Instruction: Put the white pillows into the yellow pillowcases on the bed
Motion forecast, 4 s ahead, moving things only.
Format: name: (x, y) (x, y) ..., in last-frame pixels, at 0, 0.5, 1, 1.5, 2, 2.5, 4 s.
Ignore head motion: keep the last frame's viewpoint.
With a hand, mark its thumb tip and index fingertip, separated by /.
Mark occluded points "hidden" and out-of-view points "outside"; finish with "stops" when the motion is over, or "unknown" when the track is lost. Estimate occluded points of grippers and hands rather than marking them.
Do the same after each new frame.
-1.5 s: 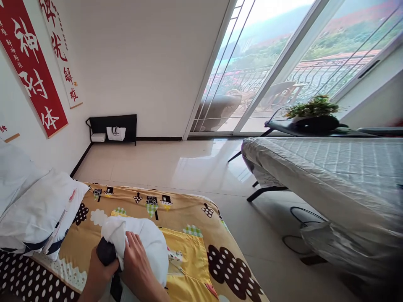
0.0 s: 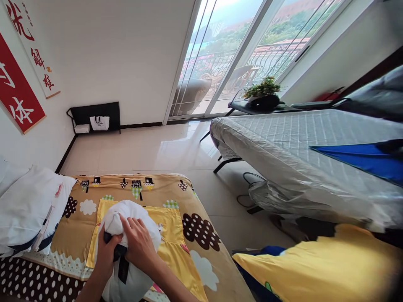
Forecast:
white pillow with navy trim: (129, 250) (225, 261) (200, 254) (178, 238) (176, 245) (175, 248) (174, 244)
yellow rabbit-print pillowcase: (162, 243) (162, 243) (162, 243) (162, 243) (124, 234) (123, 234) (124, 230)
right hand: (127, 241)/(117, 215) (207, 246)/(182, 228) (153, 249)/(147, 243) (148, 232)/(143, 227) (135, 235)/(128, 229) (130, 238)/(125, 229) (132, 233)/(128, 232)

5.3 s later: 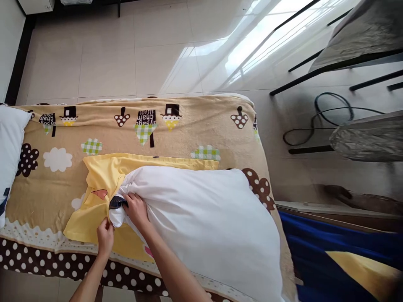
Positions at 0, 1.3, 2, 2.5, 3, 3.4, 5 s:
white pillow with navy trim: (201, 228) (207, 224) (209, 228) (214, 230) (206, 219) (200, 221) (194, 222)
yellow rabbit-print pillowcase: hidden (107, 194) (117, 188) (121, 195) (115, 193) (108, 199) (106, 199)
right hand: (124, 202)/(121, 197) (144, 197)/(144, 171) (133, 194)/(128, 188) (145, 204)/(137, 197) (155, 238)/(147, 222) (143, 229)/(128, 214) (146, 240)/(136, 223)

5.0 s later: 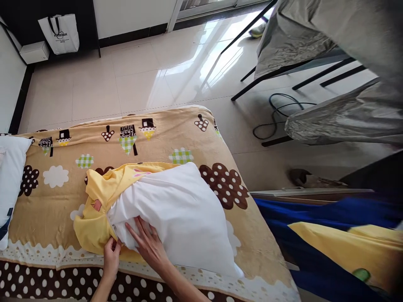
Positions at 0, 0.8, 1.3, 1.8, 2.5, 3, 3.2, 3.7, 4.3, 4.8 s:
white pillow with navy trim: (176, 216) (172, 228) (173, 233) (171, 234) (166, 225) (168, 225) (164, 224) (163, 219) (160, 215) (157, 219)
yellow rabbit-print pillowcase: (101, 206) (103, 208) (103, 208) (108, 213) (106, 216) (104, 221) (104, 220) (100, 214) (95, 207) (93, 207)
left hand: (121, 238)/(119, 247) (119, 252)/(120, 259) (120, 208)/(122, 202) (133, 213)/(139, 214) (139, 210)/(142, 215) (89, 193)/(85, 189) (94, 194)/(91, 197) (78, 202)/(74, 200) (113, 227)/(112, 238) (108, 235)/(110, 243)
right hand: (138, 241)/(127, 224) (124, 250)/(115, 239) (132, 218)/(133, 198) (125, 209)/(120, 208) (128, 208)/(117, 209) (127, 219)/(121, 212) (121, 217)/(116, 214) (146, 257)/(134, 239) (124, 221)/(112, 216) (112, 234)/(106, 231)

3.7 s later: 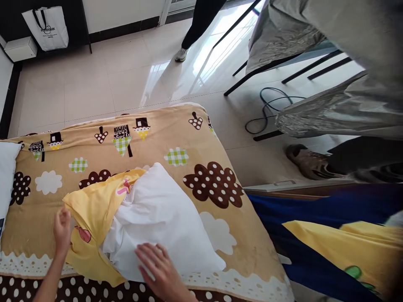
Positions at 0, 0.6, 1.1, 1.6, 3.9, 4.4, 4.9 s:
white pillow with navy trim: (159, 225) (155, 220) (153, 224) (157, 229) (135, 252) (131, 256) (118, 254)
yellow rabbit-print pillowcase: (94, 222) (89, 216) (87, 216) (89, 223) (195, 236) stops
left hand: (70, 212)/(67, 209) (108, 236)/(108, 248) (102, 246)/(105, 253) (112, 257)/(114, 258) (147, 223)/(134, 222) (128, 255)/(130, 247) (105, 248)/(105, 249)
right hand: (143, 266)/(130, 248) (120, 229)/(108, 224) (107, 243)/(101, 240) (139, 261)/(120, 248) (163, 262)/(175, 250) (150, 258)/(151, 238) (109, 263)/(112, 230)

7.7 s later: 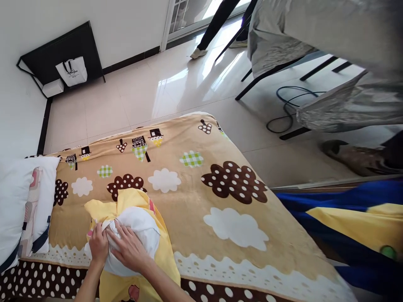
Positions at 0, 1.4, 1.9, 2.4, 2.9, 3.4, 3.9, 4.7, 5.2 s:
white pillow with navy trim: (129, 242) (127, 242) (124, 238) (126, 231) (124, 237) (125, 235) (129, 222) (131, 220) (134, 221)
yellow rabbit-print pillowcase: (142, 260) (145, 252) (143, 247) (144, 243) (133, 240) (132, 229) (134, 226) (135, 222) (135, 216)
left hand: (103, 229)/(105, 224) (114, 216)/(115, 216) (109, 216)/(111, 215) (109, 213)/(109, 215) (100, 223)/(103, 216) (106, 206)/(109, 207) unknown
right hand: (114, 248)/(109, 230) (132, 248)/(126, 229) (123, 238)/(119, 223) (124, 238)/(119, 221) (145, 212)/(139, 211) (143, 214)/(138, 216) (152, 200)/(151, 204) (159, 199)/(157, 197) (143, 210)/(140, 208)

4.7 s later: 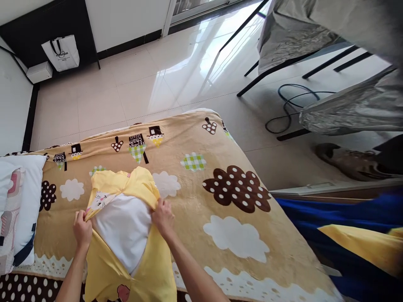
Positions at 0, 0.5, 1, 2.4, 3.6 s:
white pillow with navy trim: (125, 233) (127, 236) (129, 236) (127, 238) (113, 256)
yellow rabbit-print pillowcase: (129, 243) (129, 238) (132, 240) (130, 237) (115, 252)
left hand: (86, 216)/(87, 218) (114, 220)/(114, 221) unknown
right hand: (156, 207)/(154, 205) (139, 223)/(134, 221) (151, 207)/(150, 204) (176, 227)/(179, 212) (159, 214)/(153, 205)

